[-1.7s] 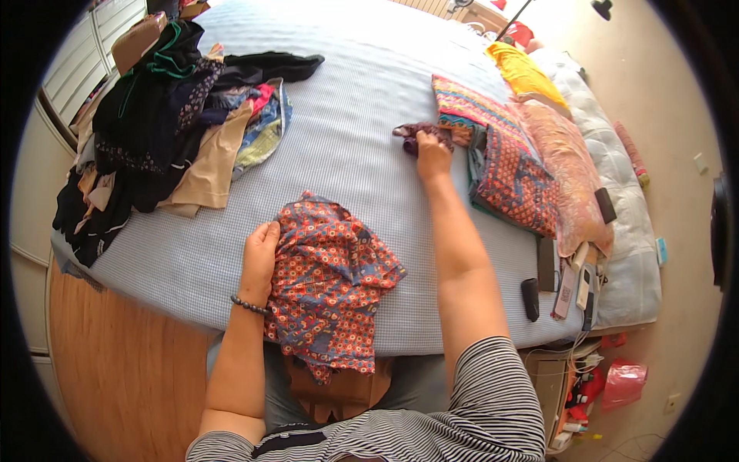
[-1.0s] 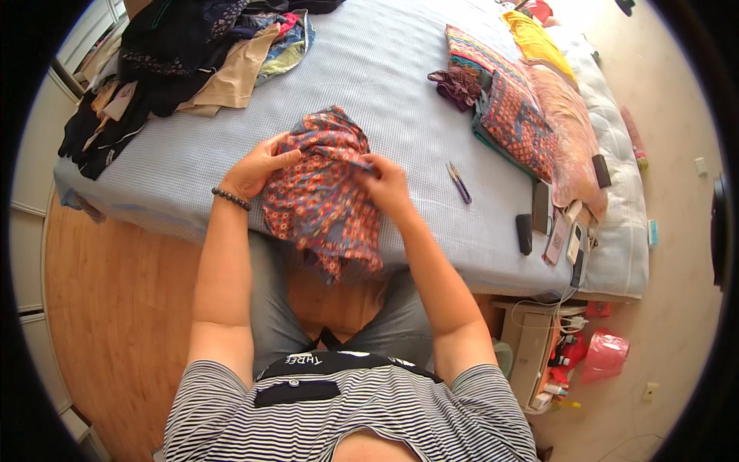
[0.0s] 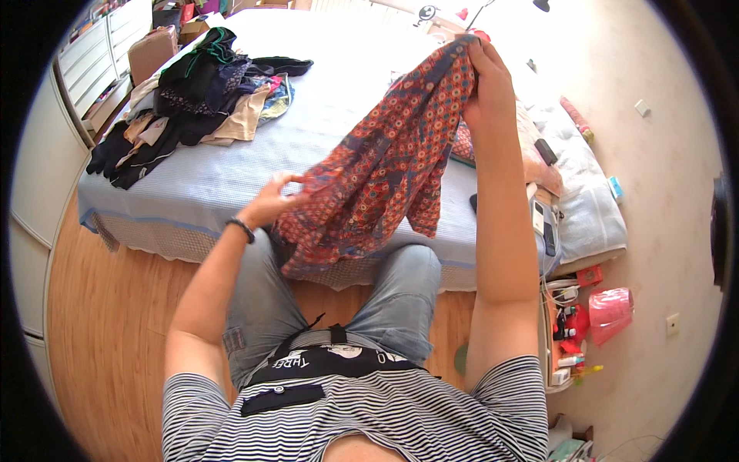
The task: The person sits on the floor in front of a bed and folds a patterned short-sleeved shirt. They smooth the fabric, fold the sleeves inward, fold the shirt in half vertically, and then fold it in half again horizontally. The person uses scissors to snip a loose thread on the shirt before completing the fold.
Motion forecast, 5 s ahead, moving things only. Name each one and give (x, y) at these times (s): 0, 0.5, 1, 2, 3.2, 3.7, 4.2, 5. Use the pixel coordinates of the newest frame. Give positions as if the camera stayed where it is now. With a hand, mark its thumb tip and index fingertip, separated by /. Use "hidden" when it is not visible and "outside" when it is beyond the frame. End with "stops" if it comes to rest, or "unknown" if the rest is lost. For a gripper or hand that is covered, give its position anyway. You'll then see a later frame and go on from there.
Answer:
red and blue patterned short-sleeved shirt: (387, 167) (388, 132) (343, 121) (339, 235) (350, 279) (342, 281) (351, 275) (361, 282)
left hand: (307, 198)/(304, 176) (220, 85)/(217, 87) (154, 37)/(149, 37) (235, 339)/(227, 341) (246, 386)/(245, 383) (249, 390)/(242, 377) (231, 384)/(228, 376) (204, 369)/(210, 362)
right hand: (473, 42)/(461, 38) (558, 60)/(556, 56) (531, 92)/(529, 88) (401, 241)/(396, 222) (496, 316)/(490, 311) (494, 309)/(495, 307) (463, 324)/(465, 304) (494, 315)/(489, 313)

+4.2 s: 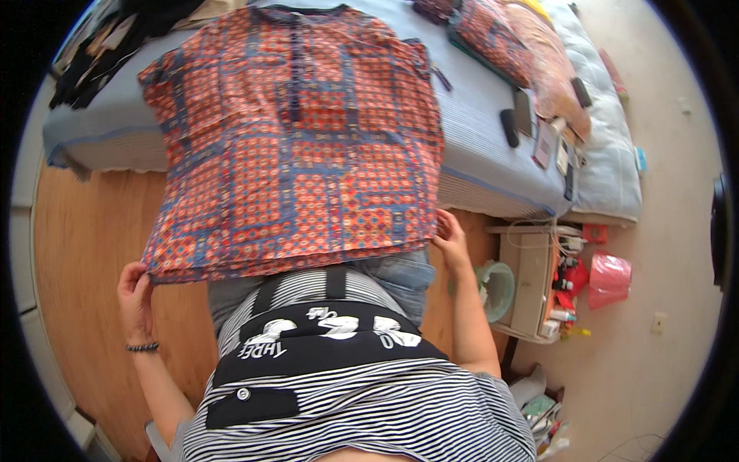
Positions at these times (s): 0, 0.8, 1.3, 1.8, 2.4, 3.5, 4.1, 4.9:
red and blue patterned short-sleeved shirt: (294, 141) (305, 151) (305, 151) (285, 143) (266, 149) (291, 117) (285, 125) (283, 126)
left hand: (146, 276)/(142, 266) (129, 262)/(135, 253) (119, 258)/(132, 249) (134, 275)/(132, 269) (142, 282)/(126, 282) (217, 187)/(208, 176) (228, 179)/(222, 169) (230, 180)/(224, 171)
right hand: (428, 232)/(435, 210) (469, 228)/(464, 223) (473, 218)/(466, 220) (476, 227)/(477, 221) (457, 230)/(458, 224) (227, 215)/(236, 190) (244, 183)/(248, 181) (244, 185)/(247, 180)

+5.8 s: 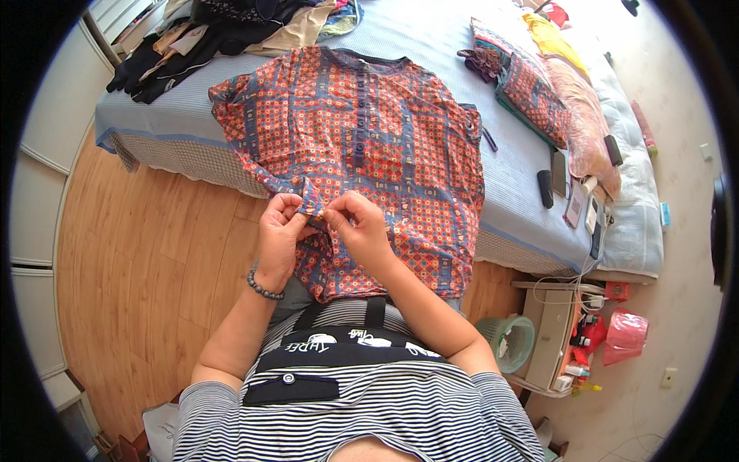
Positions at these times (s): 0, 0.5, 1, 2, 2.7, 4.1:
left hand: (307, 208)/(302, 198) (316, 215)/(309, 191) (320, 217)/(310, 190) (310, 213)/(311, 201) (307, 211)/(310, 202) (283, 229)/(287, 223)
right hand: (327, 214)/(331, 211) (329, 220)/(333, 219) (326, 213)/(328, 209) (342, 196)/(337, 199) (335, 205)/(335, 204) (321, 230)/(324, 222)

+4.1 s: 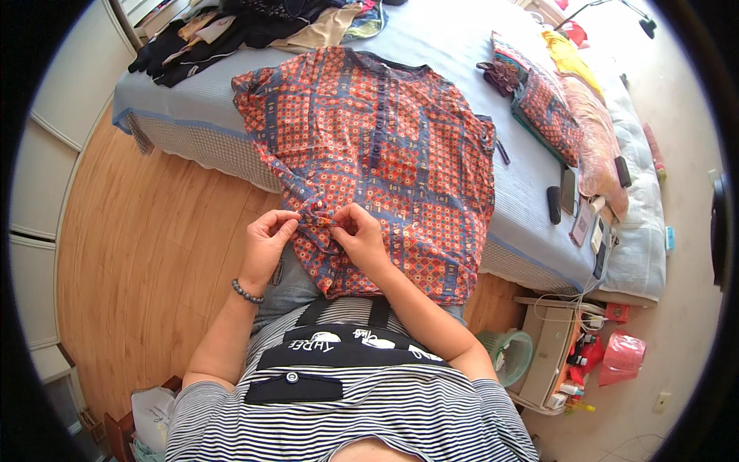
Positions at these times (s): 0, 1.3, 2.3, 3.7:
purple-handled thread snips: (502, 151) (502, 151) (502, 150) (335, 213)
left hand: (295, 222)/(299, 216) (327, 226)/(331, 210) (324, 209)/(320, 212) (327, 206)/(326, 208)
right hand: (331, 227)/(335, 218) (336, 215)/(335, 216) (499, 154)/(508, 151) (335, 217)/(342, 210)

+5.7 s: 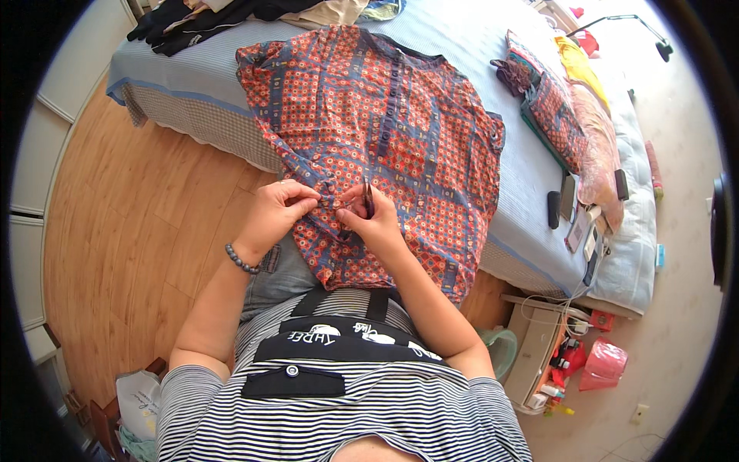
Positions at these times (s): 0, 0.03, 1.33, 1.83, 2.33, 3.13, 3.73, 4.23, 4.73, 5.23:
purple-handled thread snips: (368, 198) (369, 198) (335, 206) (328, 202) (325, 202) (517, 209) (496, 259) (514, 224) (520, 204) (520, 204)
left hand: (314, 203)/(317, 198) (315, 203)/(318, 197) (315, 194)/(315, 196) (313, 196)/(313, 196) (314, 196)/(314, 196) (365, 162)/(366, 166) (537, 179)/(531, 179) (521, 185)/(522, 175) (314, 241)/(315, 189) (222, 244)/(222, 234)
right hand: (339, 211)/(344, 205) (340, 211)/(344, 205) (338, 210)/(340, 196) (330, 206)/(332, 197) (327, 208)/(332, 201) (510, 211)/(516, 204) (492, 259)/(505, 248) (509, 229)/(520, 219) (457, 264)/(473, 246) (473, 302)/(470, 296)

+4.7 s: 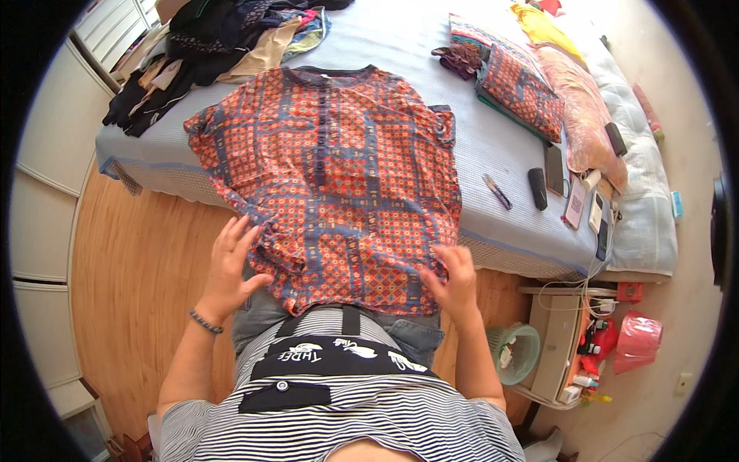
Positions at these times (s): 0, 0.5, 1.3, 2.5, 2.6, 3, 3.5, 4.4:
red and blue patterned short-sleeved shirt: (335, 191) (321, 187) (343, 193) (340, 194) (341, 194) (346, 204) stops
left hand: (272, 276)/(259, 231) (197, 290)/(195, 283) (226, 128)/(224, 123) (255, 70)/(252, 68) (255, 69)/(250, 66) (288, 108)/(282, 87) unknown
right hand: (425, 272)/(436, 249) (451, 308)/(445, 302) (388, 105)/(395, 92) (414, 72)/(416, 69) (415, 76)/(421, 69) (450, 124)/(459, 117) (487, 141)/(496, 131) (463, 124)/(470, 112)

